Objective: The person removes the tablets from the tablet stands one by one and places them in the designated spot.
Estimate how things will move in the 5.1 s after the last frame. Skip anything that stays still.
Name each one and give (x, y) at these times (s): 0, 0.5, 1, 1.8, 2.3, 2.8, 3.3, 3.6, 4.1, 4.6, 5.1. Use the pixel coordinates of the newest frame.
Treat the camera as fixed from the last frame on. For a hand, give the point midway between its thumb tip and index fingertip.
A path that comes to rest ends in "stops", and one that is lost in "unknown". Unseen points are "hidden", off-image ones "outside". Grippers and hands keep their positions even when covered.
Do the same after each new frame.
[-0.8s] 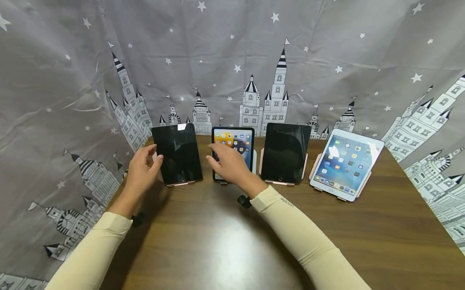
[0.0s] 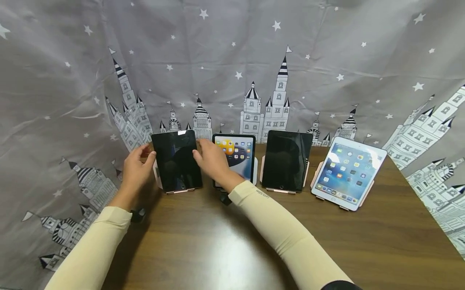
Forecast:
black tablet with dark screen: (177, 161) (178, 161) (178, 161) (176, 164) (179, 182) (180, 194) (175, 213) (174, 220) (174, 229) (174, 235) (175, 237)
left hand: (150, 148) (154, 146) (153, 147) (149, 150) (152, 164) (155, 175) (154, 189) (155, 197) (157, 206) (157, 211) (160, 215)
right hand: (194, 148) (195, 144) (195, 145) (196, 147) (199, 161) (201, 174) (198, 193) (199, 202) (199, 211) (199, 215) (200, 219)

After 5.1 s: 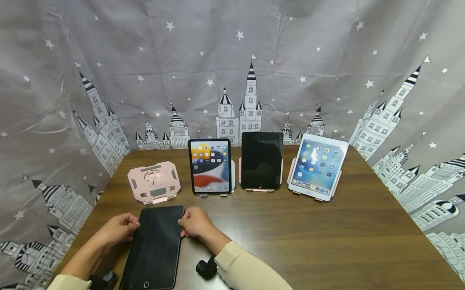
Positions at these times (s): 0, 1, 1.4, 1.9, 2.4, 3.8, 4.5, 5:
left hand: (137, 227) (137, 228) (137, 228) (137, 229) (138, 230) (167, 187) (182, 164) (184, 156)
right hand: (180, 226) (180, 227) (181, 227) (180, 228) (181, 228) (219, 177) (232, 160) (233, 150)

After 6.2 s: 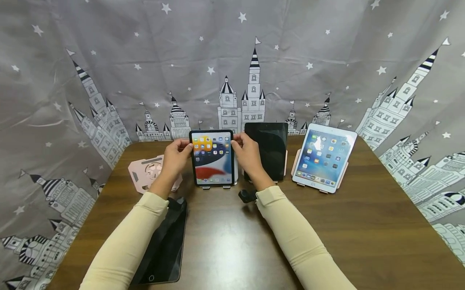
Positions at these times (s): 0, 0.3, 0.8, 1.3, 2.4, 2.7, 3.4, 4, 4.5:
black-bezel tablet with lit screen: (212, 158) (212, 158) (212, 161) (210, 169) (207, 202) (205, 208) (205, 220) (206, 229) (207, 235)
left hand: (192, 144) (191, 144) (191, 146) (188, 154) (183, 182) (181, 187) (182, 197) (183, 206) (183, 213)
right hand: (234, 140) (233, 140) (233, 142) (231, 148) (228, 177) (227, 182) (228, 192) (229, 201) (228, 206)

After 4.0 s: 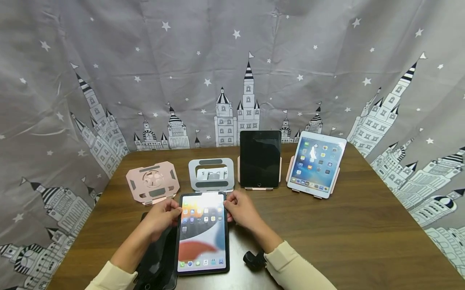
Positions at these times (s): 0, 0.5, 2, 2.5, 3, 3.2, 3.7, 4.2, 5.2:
black-bezel tablet with lit screen: (203, 233) (203, 239) (205, 247) stops
left hand: (180, 211) (180, 218) (182, 227) (182, 227) (184, 228) (185, 227) (202, 196) (234, 147) (239, 142)
right hand: (226, 205) (225, 211) (228, 220) (228, 220) (228, 221) (228, 220) (236, 200) (280, 146) (283, 139)

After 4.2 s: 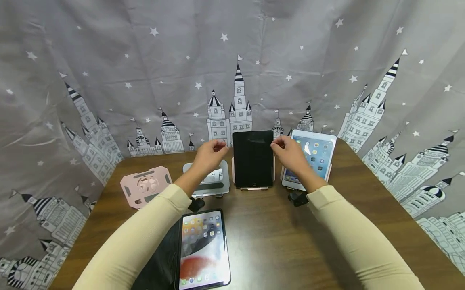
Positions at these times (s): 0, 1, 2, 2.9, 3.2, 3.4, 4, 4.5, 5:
black tablet with dark screen: (254, 159) (253, 159) (253, 159) (251, 170) (250, 176) (250, 180) (250, 192) (249, 208) (248, 219)
left hand: (227, 148) (232, 143) (234, 145) (230, 153) (230, 159) (229, 162) (228, 173) (225, 188) (224, 199)
right hand: (272, 145) (275, 138) (274, 142) (272, 150) (271, 155) (271, 158) (270, 169) (267, 182) (266, 193)

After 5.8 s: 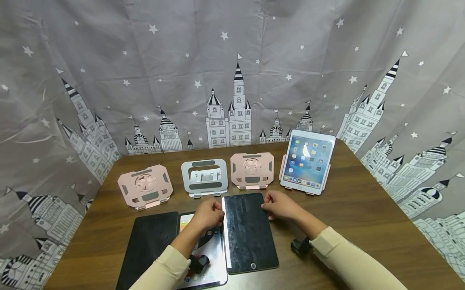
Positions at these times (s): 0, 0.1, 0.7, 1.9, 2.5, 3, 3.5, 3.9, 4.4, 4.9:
left hand: (223, 214) (223, 215) (223, 217) (223, 216) (224, 216) (225, 216) (228, 214) (243, 196) (264, 169) (283, 145)
right hand: (265, 207) (265, 209) (266, 211) (265, 211) (265, 213) (264, 212) (263, 210) (274, 199) (308, 175) (329, 158)

